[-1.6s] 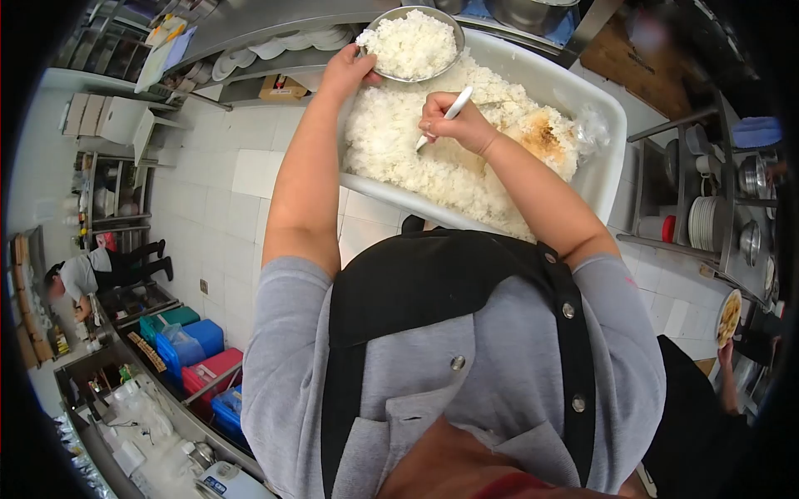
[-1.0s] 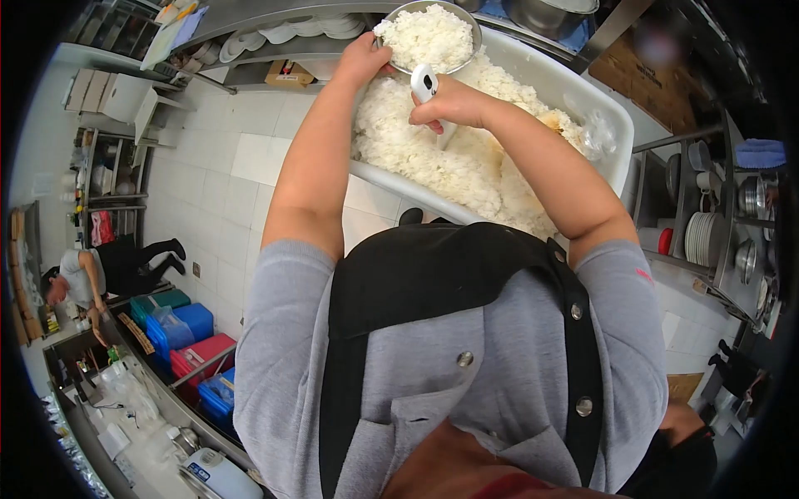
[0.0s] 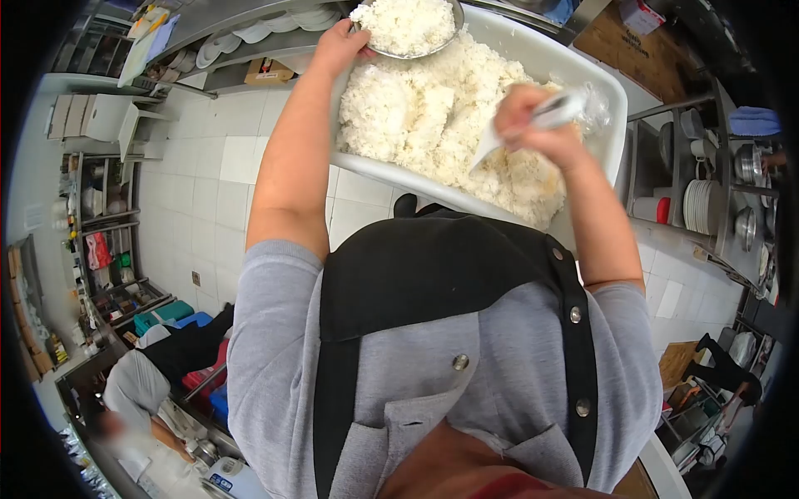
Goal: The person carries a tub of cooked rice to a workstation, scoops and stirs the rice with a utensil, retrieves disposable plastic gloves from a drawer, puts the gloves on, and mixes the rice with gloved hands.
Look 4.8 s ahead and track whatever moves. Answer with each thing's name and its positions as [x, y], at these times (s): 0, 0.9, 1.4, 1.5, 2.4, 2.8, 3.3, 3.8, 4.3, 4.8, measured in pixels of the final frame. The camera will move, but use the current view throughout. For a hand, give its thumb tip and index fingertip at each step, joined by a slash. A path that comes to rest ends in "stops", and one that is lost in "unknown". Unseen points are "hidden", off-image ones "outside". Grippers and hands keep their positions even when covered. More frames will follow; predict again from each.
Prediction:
white plastic rice paddle: [519, 127] [512, 149] [454, 88] [465, 101] [388, 82] [418, 19] [490, 19] [490, 26] stops
crumpled clear plastic glove: [594, 107] [594, 107] [594, 107] [594, 107] [594, 107] [594, 107] [594, 107] [594, 107] [603, 106] [560, 118]
left hand: [368, 33]/[364, 28] [370, 33]/[365, 28] [375, 31]/[370, 28] [374, 30]/[366, 25] [348, 10]/[360, 17] [321, 28]/[325, 26] [305, 221]/[221, 162] outside [498, 132]/[494, 121] [499, 94]/[509, 85]
right hand: [513, 131]/[527, 127] [486, 148]/[507, 146] [423, 74]/[441, 84] [446, 92]/[466, 100] [390, 90]/[406, 79] [546, 7]/outside [478, 24]/[480, 10] [509, 49]/[519, 22] [607, 107]/[609, 98] [563, 107]/[557, 105]

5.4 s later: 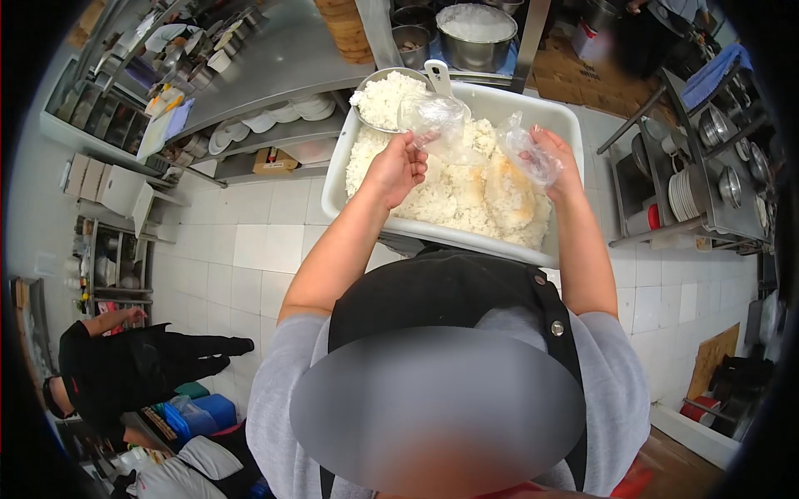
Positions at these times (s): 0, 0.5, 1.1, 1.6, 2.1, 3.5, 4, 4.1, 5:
crumpled clear plastic glove: [528, 152] [546, 180] stops
left hand: [408, 135]/[429, 140] [430, 154]/[445, 149] [390, 158]/[393, 137] [414, 115]/[437, 115] [397, 106]/[460, 113] [392, 124]/[441, 138] [402, 125]/[431, 121] [402, 126]/[430, 124] [384, 131]/[423, 124]
right hand: [534, 130]/[528, 133] [490, 132]/[492, 122] [457, 124]/[459, 118] [405, 199]/[412, 196] [394, 231]/[403, 227] [481, 98]/[482, 90] [495, 91]/[492, 86] [498, 89]/[495, 81] [490, 107]/[486, 108]

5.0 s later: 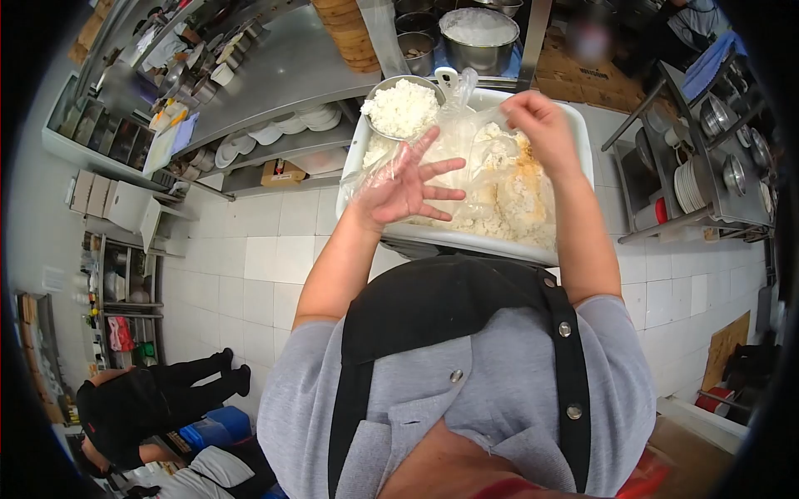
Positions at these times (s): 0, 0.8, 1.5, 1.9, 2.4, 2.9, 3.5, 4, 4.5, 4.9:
left hand: [402, 139]/[438, 131] [313, 180]/[347, 149] [265, 222]/[282, 189] [267, 230]/[255, 190] [284, 212]/[275, 165] [290, 186]/[274, 151] [308, 163]/[312, 148] [348, 151]/[334, 131] [322, 106]/[325, 84] [357, 95]/[382, 71]
right hand: [503, 112]/[499, 113] [477, 84]/[474, 78] [420, 83]/[416, 80] [375, 150]/[368, 138] [374, 163]/[363, 160] [380, 198]/[371, 183] [346, 207]/[354, 207] [340, 203]/[355, 200] [366, 224]/[377, 219] [386, 200]/[395, 197]

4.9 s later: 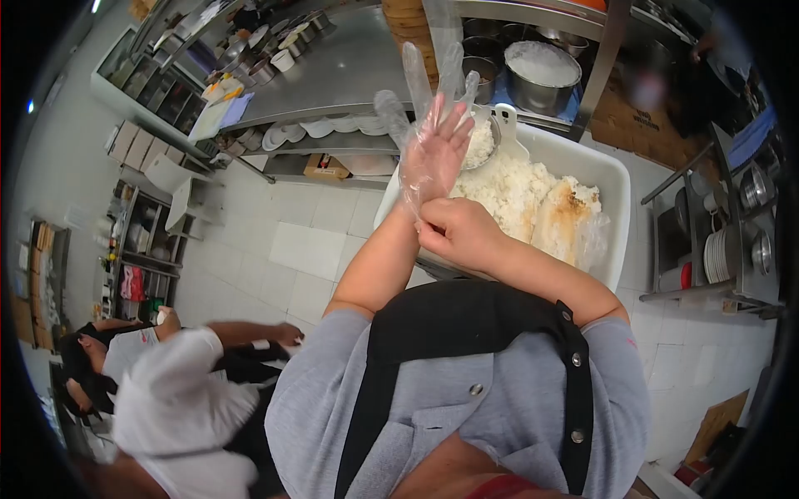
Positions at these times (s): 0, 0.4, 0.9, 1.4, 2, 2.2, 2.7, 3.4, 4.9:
left hand: [414, 119]/[442, 97] [370, 138]/[449, 116] [362, 148]/[419, 128] [312, 159]/[380, 114] [290, 169]/[338, 117] [287, 169]/[328, 116] [254, 191]/[285, 142] [277, 176]/[266, 156] [517, 205]/[517, 188]
right hand: [424, 229]/[433, 227] [493, 143]/[510, 126] [496, 127]/[489, 127] [476, 129]/[479, 124] [372, 241]/[364, 227] [352, 269]/[354, 246] [338, 271]/[338, 265] [331, 269]/[337, 266] [600, 237]/[609, 230]

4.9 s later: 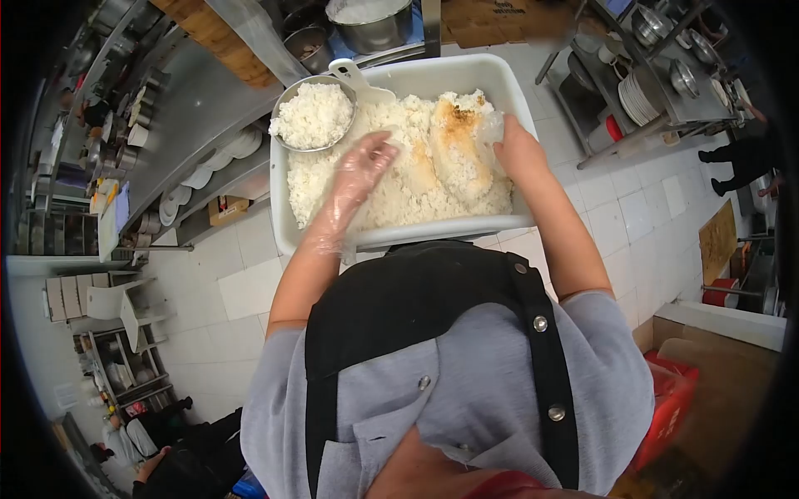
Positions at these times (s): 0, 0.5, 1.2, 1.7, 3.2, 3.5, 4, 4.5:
crumpled clear plastic glove: [494, 130] [456, 96] [419, 112] [430, 131] [306, 273] [228, 309] [196, 281] [160, 307]
left hand: [396, 152]/[389, 135] [458, 142]/[420, 114] [385, 128]/[371, 123] [419, 180]/[427, 172] [294, 271]/[299, 269] [174, 360]/[182, 353] [143, 376]/[153, 373] [172, 371]/[173, 375]
right hand: [503, 137]/[509, 126] [485, 96]/[481, 90] [422, 183]/[411, 155] [453, 117]/[438, 97] [312, 293]/[262, 259] [231, 322]/[218, 318] [192, 291]/[194, 281] [157, 304]/[153, 310]

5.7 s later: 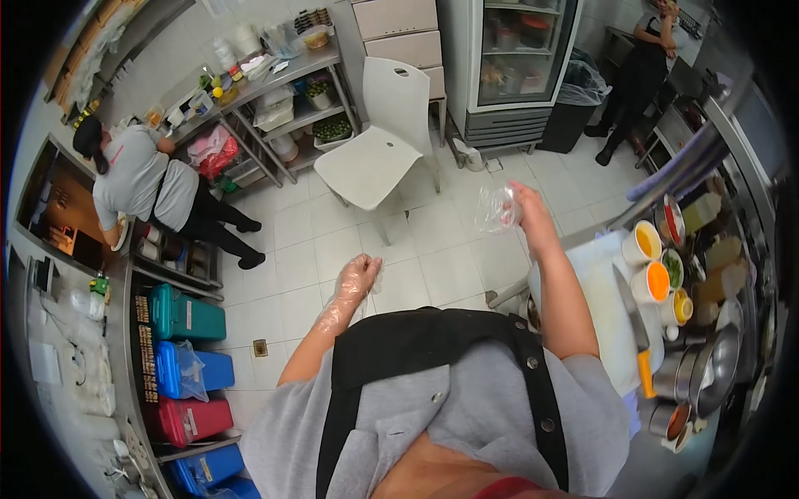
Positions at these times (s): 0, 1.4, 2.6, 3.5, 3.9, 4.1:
crumpled clear plastic glove: [499, 208] [601, 68] hidden hidden hidden hidden
white plastic chair: [378, 147] [379, 137] [339, 140] [333, 125] stops
beige plastic drawer: [433, 82] [433, 82] [433, 82] [414, 95] stops
left hand: [380, 261]/[370, 270] [425, 79]/[415, 81] [368, 88]/[363, 90] [377, 96]/[373, 92] stops
right hand: [516, 199]/[508, 184] [601, 68]/[606, 66] [484, 113]/[481, 114] [445, 83]/[447, 79] [446, 76]/[443, 74] [449, 80]/[447, 80]

